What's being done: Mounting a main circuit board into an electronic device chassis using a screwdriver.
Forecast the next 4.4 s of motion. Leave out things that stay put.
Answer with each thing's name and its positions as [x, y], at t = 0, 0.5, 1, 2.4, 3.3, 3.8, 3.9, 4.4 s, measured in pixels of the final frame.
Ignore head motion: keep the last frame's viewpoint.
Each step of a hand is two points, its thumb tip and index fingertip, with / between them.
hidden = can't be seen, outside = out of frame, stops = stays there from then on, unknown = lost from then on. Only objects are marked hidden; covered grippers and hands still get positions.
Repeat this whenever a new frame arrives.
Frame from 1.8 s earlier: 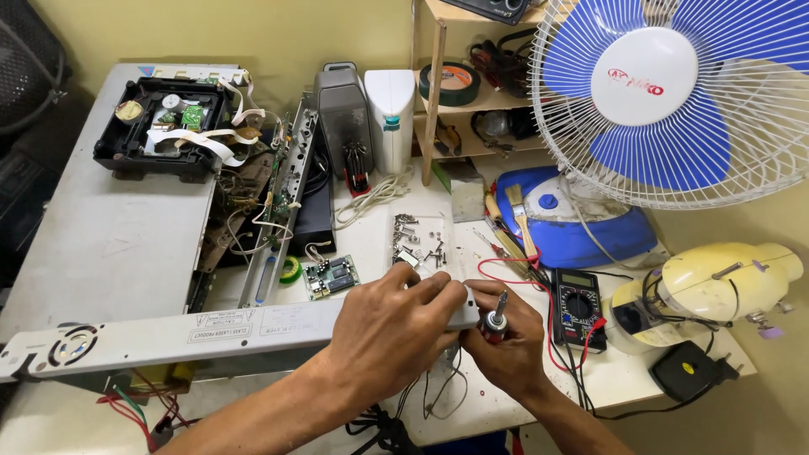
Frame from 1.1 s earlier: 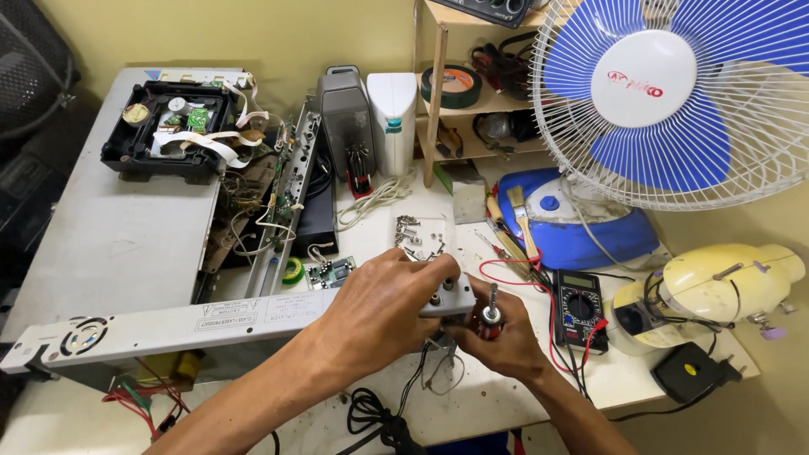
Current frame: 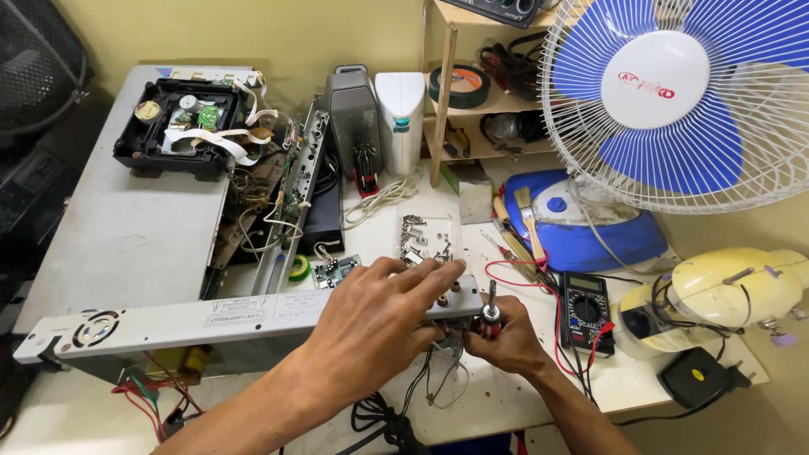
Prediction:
grey metal device chassis: [253, 331] [255, 336] [253, 341] [310, 387] [342, 390] stops
red-handled screwdriver: [490, 312] [491, 318] [494, 324] [502, 291] [490, 296] stops
left hand: [438, 334]/[460, 260] [73, 363]/[60, 292] [36, 401]/[28, 356] [141, 429]/[135, 414] [191, 427]/[170, 402] [287, 383]/[269, 359] [332, 371]/[315, 341] [429, 343]/[434, 275]
right hand: [459, 332]/[475, 334] [459, 333]/[481, 341] [457, 337]/[455, 327] [479, 325]/[476, 290] [470, 329]/[466, 301] [471, 329]/[467, 301] [470, 330]/[467, 301] [467, 333]/[458, 290]

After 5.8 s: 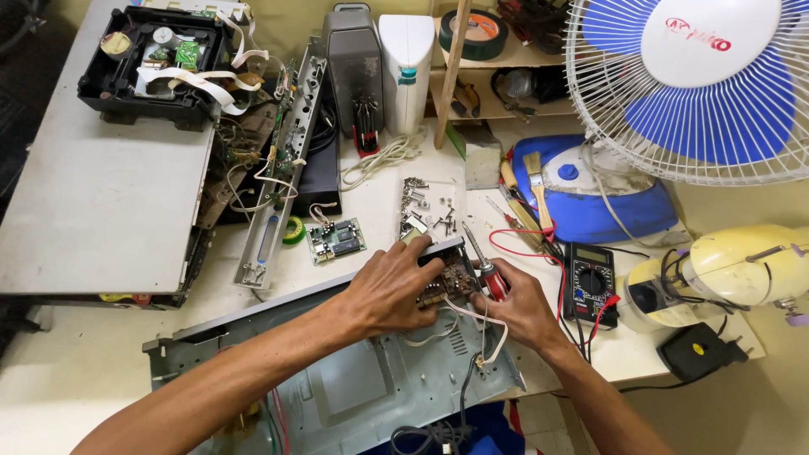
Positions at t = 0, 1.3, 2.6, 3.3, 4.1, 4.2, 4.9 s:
grey metal device chassis: [339, 367] [342, 369] [338, 380] [338, 382] [338, 384] [339, 383] [334, 378]
brown main circuit board: [447, 282] [448, 284] [425, 293] stops
left hand: [428, 311]/[435, 270] [429, 316]/[438, 283] [377, 322]/[376, 313] [365, 318]/[375, 297] [393, 323]/[398, 291] [391, 331]/[398, 266] [349, 294]/[361, 284]
right hand: [463, 302]/[468, 271] [462, 307]/[475, 291] [460, 306]/[470, 280] stops

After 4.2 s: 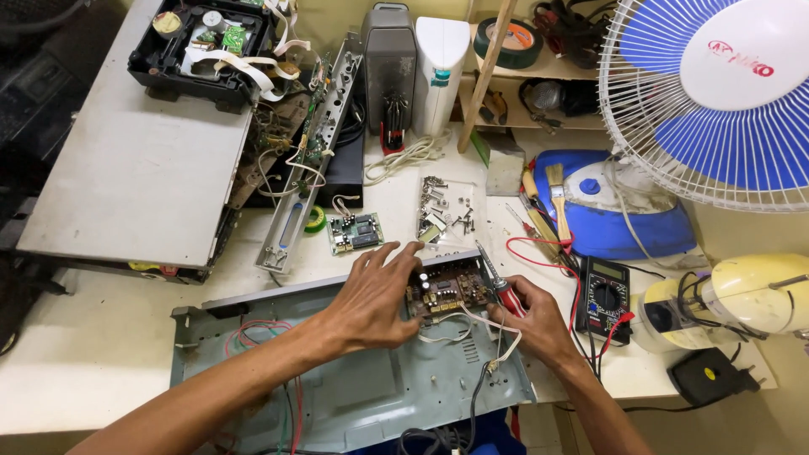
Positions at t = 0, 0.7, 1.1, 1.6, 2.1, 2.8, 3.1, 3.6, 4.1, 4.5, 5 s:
grey metal device chassis: [354, 369] [349, 364] [348, 361] [350, 354] [350, 354] [347, 356] [347, 356] [343, 359] [342, 356] [344, 356] [360, 355]
red-handled screwdriver: [502, 286] [508, 281] [520, 274] [531, 268] [531, 270] [541, 277] [542, 277] [538, 277] [534, 274] [528, 271] [522, 269]
brown main circuit board: [450, 291] [447, 286] [452, 280] [451, 275] [450, 274] [455, 276] [454, 278] [451, 280] stops
left hand: [410, 323]/[422, 261] [370, 284]/[383, 275] [366, 282]/[401, 254] [382, 276]/[403, 271] [398, 276]/[407, 270] [399, 277]/[413, 277] [397, 277]/[408, 280] [393, 283]/[408, 280] [393, 279]/[409, 280] [388, 271]/[406, 278] [372, 287]/[371, 270]
right hand: [485, 307]/[491, 287] [492, 300]/[494, 283] [499, 290]/[502, 265] [498, 287]/[502, 267] [495, 284]/[502, 264] [503, 284]/[508, 268] [504, 285]/[509, 267] [502, 283]/[506, 265] [501, 284]/[504, 265] [495, 281]/[496, 263] [494, 285]/[494, 272]

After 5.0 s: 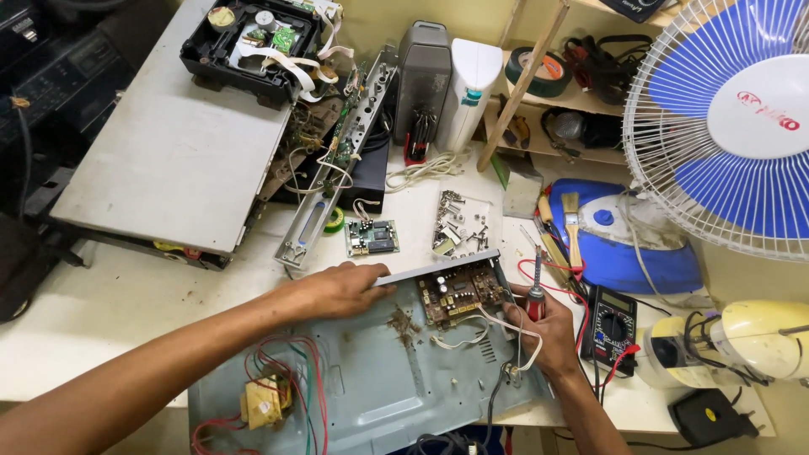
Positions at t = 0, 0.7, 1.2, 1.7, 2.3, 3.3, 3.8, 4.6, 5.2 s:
grey metal device chassis: [369, 360] [390, 356] [385, 363] [376, 362] [373, 362] [386, 355] stops
red-handled screwdriver: [536, 292] [555, 293] [552, 302] [544, 297] [531, 282] [527, 256] stops
brown main circuit board: [460, 293] [480, 292] [479, 301] [471, 299] [469, 303] [482, 303] stops
left hand: [390, 293]/[388, 277] [400, 285]/[408, 288] [401, 290]/[402, 302] [390, 292]/[397, 300] [392, 299]/[402, 299] [411, 289]/[410, 293] [409, 286]/[411, 287] [412, 288]/[408, 286] [409, 291]/[409, 293]
right hand: [507, 305]/[507, 292] [519, 305]/[525, 290] [521, 316]/[524, 302] [523, 305]/[529, 285] [525, 315]/[524, 279] [501, 317]/[496, 294] [491, 322]/[486, 299] [504, 329]/[492, 301] [501, 326]/[494, 304]

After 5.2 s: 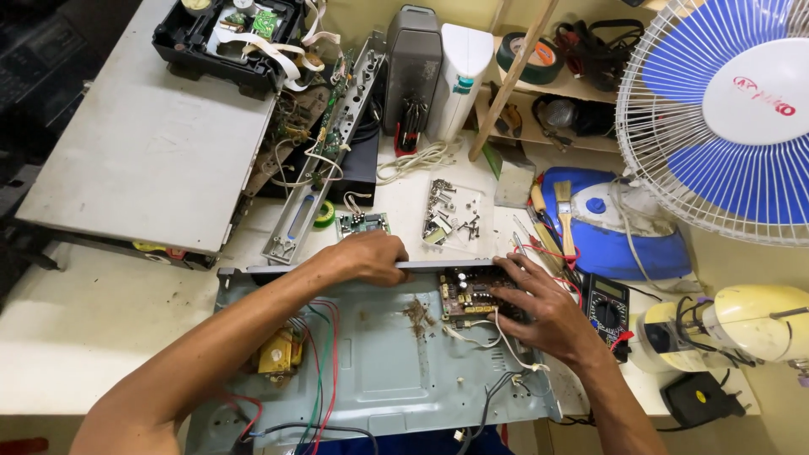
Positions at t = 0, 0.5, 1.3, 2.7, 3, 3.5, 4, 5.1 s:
left hand: [401, 282]/[401, 284] [406, 287]/[398, 281] [267, 295]/[268, 272] [247, 281]/[221, 300] [241, 292]/[219, 292] [384, 346]/[423, 319] [443, 331]/[442, 287] [431, 319]/[442, 295]
right hand: [495, 316]/[488, 294] [496, 316]/[492, 294] [502, 322]/[496, 292] [515, 278]/[518, 255] [500, 277]/[493, 255] [500, 270]/[487, 255] stops

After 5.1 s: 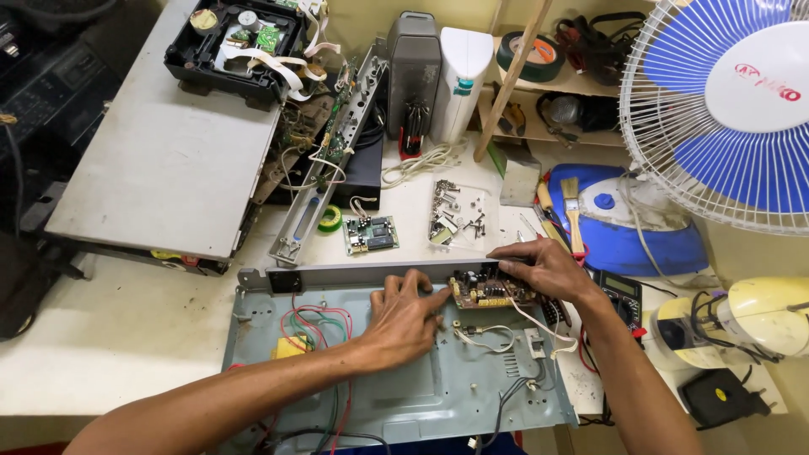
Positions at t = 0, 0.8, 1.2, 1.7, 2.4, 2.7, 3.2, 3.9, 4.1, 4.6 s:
grey metal device chassis: [399, 351] [399, 348] [399, 352] [400, 354] [398, 357] [396, 359] [394, 363] [385, 368] stops
brown main circuit board: [492, 288] [492, 289] [491, 291] [490, 297] [489, 302] [488, 302] [490, 306] [496, 313] [500, 316] [506, 321]
left hand: [437, 320]/[448, 296] [421, 315]/[447, 304] [422, 314]/[445, 304] [424, 304]/[436, 301] [400, 292]/[409, 268] [404, 295]/[407, 274] [407, 303]/[404, 294] [409, 301]/[403, 298] [403, 302]/[404, 299] [442, 323]/[465, 288]
right hand: [502, 266]/[489, 255] [502, 269]/[489, 255] [503, 272]/[489, 258] [505, 275]/[492, 263] [510, 278]/[494, 267] [507, 280]/[493, 266] [505, 302]/[514, 253] [517, 319]/[552, 268] [518, 322]/[546, 272] [525, 330]/[554, 277]

